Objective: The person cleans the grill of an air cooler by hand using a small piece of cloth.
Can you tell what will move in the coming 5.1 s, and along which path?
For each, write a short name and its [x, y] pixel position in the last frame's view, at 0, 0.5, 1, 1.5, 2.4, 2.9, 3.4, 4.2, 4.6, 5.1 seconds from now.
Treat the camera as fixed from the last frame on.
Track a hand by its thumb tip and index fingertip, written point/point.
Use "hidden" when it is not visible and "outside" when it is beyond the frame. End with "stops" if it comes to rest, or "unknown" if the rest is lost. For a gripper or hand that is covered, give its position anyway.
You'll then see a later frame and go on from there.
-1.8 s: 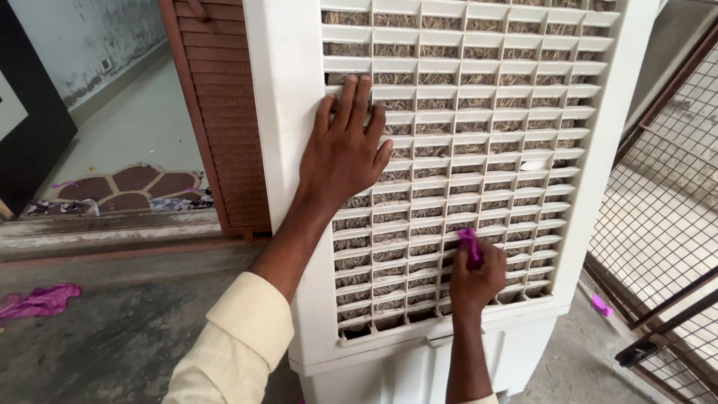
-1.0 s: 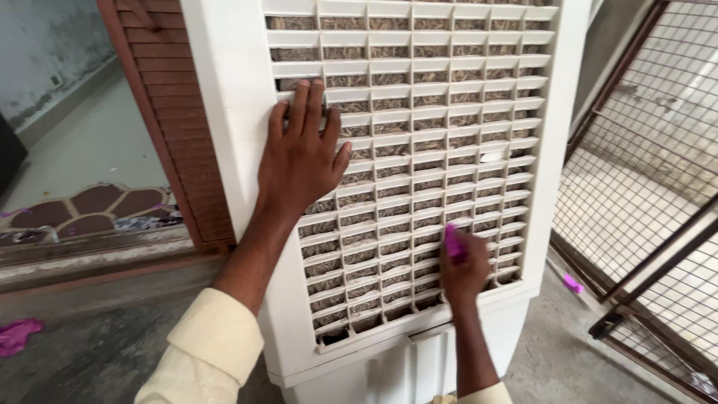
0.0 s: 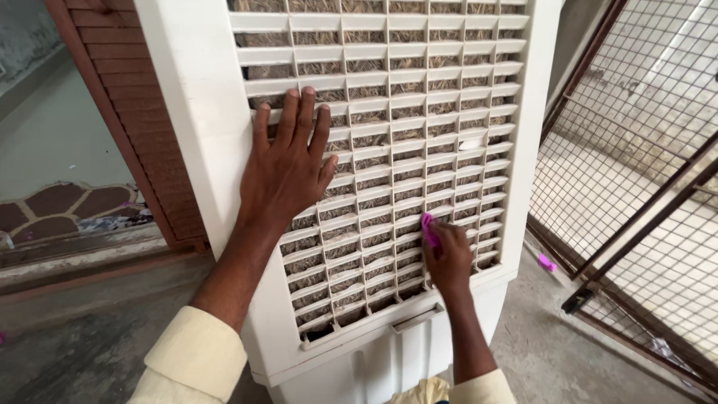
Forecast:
small purple cloth: [430, 231] [489, 207] [457, 218] [505, 201] [510, 205] [490, 231] [497, 225] [484, 227] [478, 227] [462, 232]
right hand: [434, 230]/[439, 226] [476, 211]/[483, 209] [463, 219]/[465, 214] [499, 206]/[504, 204] [502, 211]/[507, 212] [489, 231]/[492, 223] [498, 230]/[503, 227] [474, 234]/[479, 227] [477, 229]/[478, 227] [456, 238]/[462, 231]

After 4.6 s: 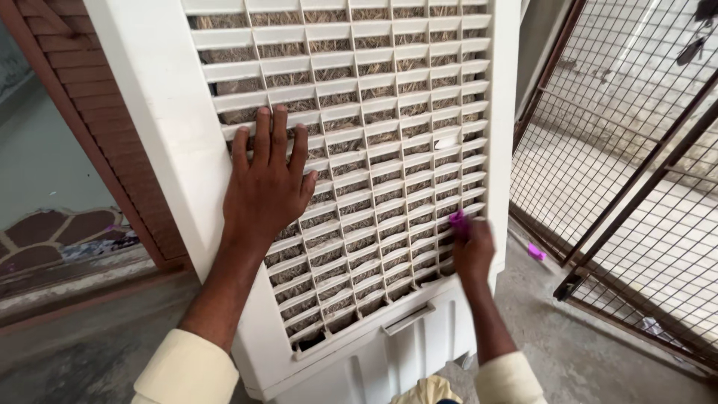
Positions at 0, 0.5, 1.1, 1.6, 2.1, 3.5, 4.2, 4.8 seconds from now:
small purple cloth: [460, 224] [445, 231] [426, 239] [424, 242] [401, 252] [368, 262] [361, 268] [342, 270]
right hand: [459, 227]/[460, 225] [440, 238]/[445, 230] [425, 245]/[423, 235] [428, 243]/[428, 233] [396, 256]/[396, 249] [369, 263]/[372, 259] [372, 271]/[372, 262] [342, 276]/[344, 268]

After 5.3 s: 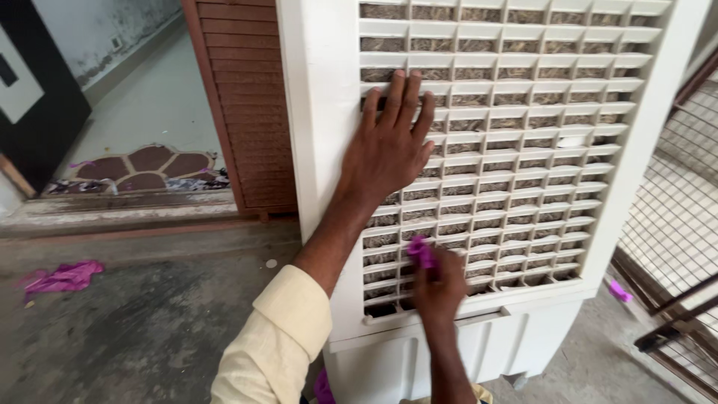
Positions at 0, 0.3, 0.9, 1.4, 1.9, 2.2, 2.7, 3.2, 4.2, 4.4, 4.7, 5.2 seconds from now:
small purple cloth: [421, 252] [413, 256] [374, 270] [381, 266] [374, 272] [374, 276] [375, 278] [413, 265] [451, 259] [449, 258] [458, 257] [458, 255]
left hand: [434, 143]/[426, 94] [433, 142]/[426, 94] [431, 146]/[422, 99] [434, 164]/[425, 110] [435, 188]/[436, 131] [435, 191]/[435, 134] [433, 192]/[432, 138] [430, 185]/[426, 139] [429, 183]/[421, 144] stops
right hand: [417, 261]/[422, 251] [408, 264]/[412, 254] [377, 278]/[379, 263] [390, 274]/[392, 258] [373, 283]/[380, 265] [373, 284]/[380, 268] [382, 277]/[389, 268] [415, 267]/[424, 260] [451, 261]/[457, 258] [448, 266]/[455, 259] [452, 266]/[458, 257] [456, 261]/[463, 255]

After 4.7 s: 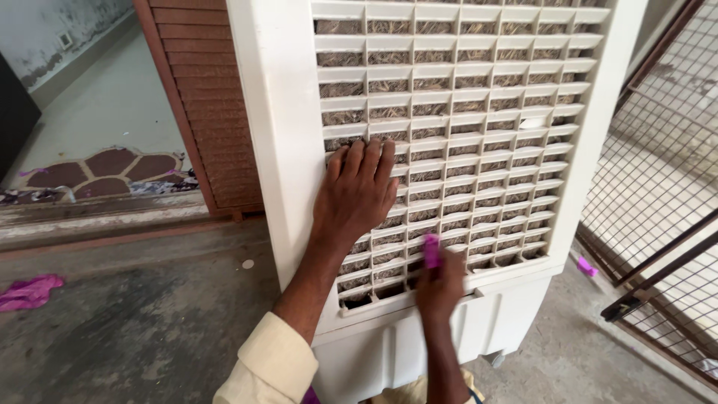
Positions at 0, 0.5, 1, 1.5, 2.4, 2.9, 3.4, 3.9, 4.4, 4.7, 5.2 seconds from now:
small purple cloth: [431, 251] [431, 249] [448, 243] [466, 239] [479, 243] [490, 241] [523, 237] [506, 239] [535, 230] [553, 230] [538, 234]
right hand: [425, 260]/[431, 251] [429, 255]/[435, 249] [450, 252]/[455, 243] [463, 246]/[469, 239] [481, 242]/[488, 238] [486, 247]/[490, 241] [512, 239]/[513, 239] [514, 239]/[517, 230] [523, 238]/[527, 232] [544, 238]/[546, 229] [542, 234]/[545, 226]

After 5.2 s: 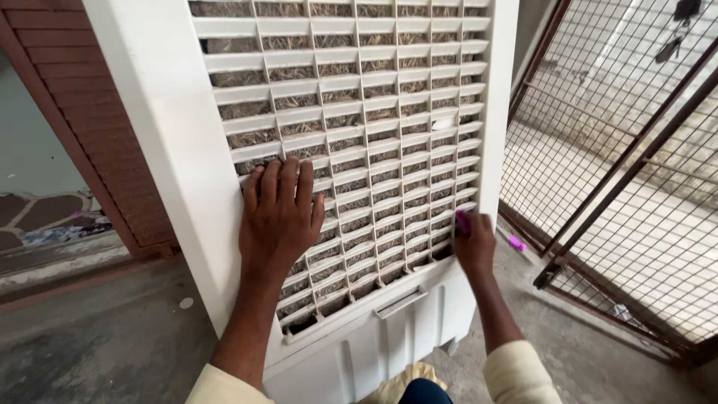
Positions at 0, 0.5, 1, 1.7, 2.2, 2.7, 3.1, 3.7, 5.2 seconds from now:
small purple cloth: [462, 222] [481, 211] [457, 238] [465, 233] [435, 243] [456, 235] [438, 243] [411, 256] [383, 269]
right hand: [466, 221]/[467, 214] [471, 216]/[473, 213] [463, 235]/[465, 230] [469, 231]/[470, 226] [445, 248]/[444, 237] [449, 244]/[451, 237] [444, 244]/[444, 236] [418, 257]/[416, 248] [390, 266]/[389, 261]

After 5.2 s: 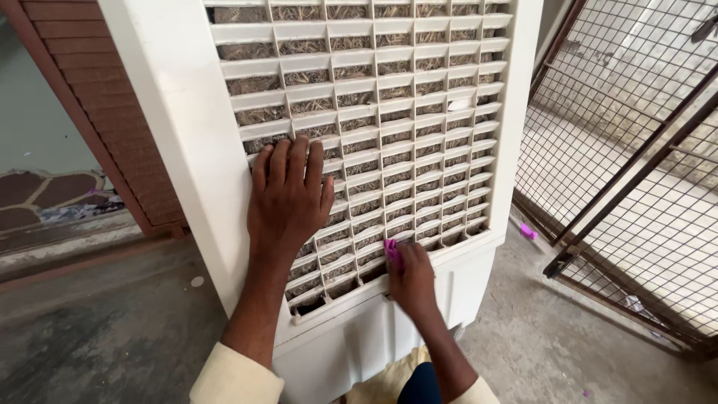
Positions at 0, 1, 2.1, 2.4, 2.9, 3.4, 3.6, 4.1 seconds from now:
small purple cloth: [393, 252] [362, 266] [352, 269] [350, 272] [353, 270] [301, 299] [324, 277] [299, 296]
right hand: [400, 250]/[399, 245] [368, 265]/[369, 254] [347, 279]/[349, 265] [345, 278]/[347, 267] [343, 280]/[343, 272] [308, 295]/[303, 287] [315, 290]/[314, 281] [305, 299]/[305, 285]

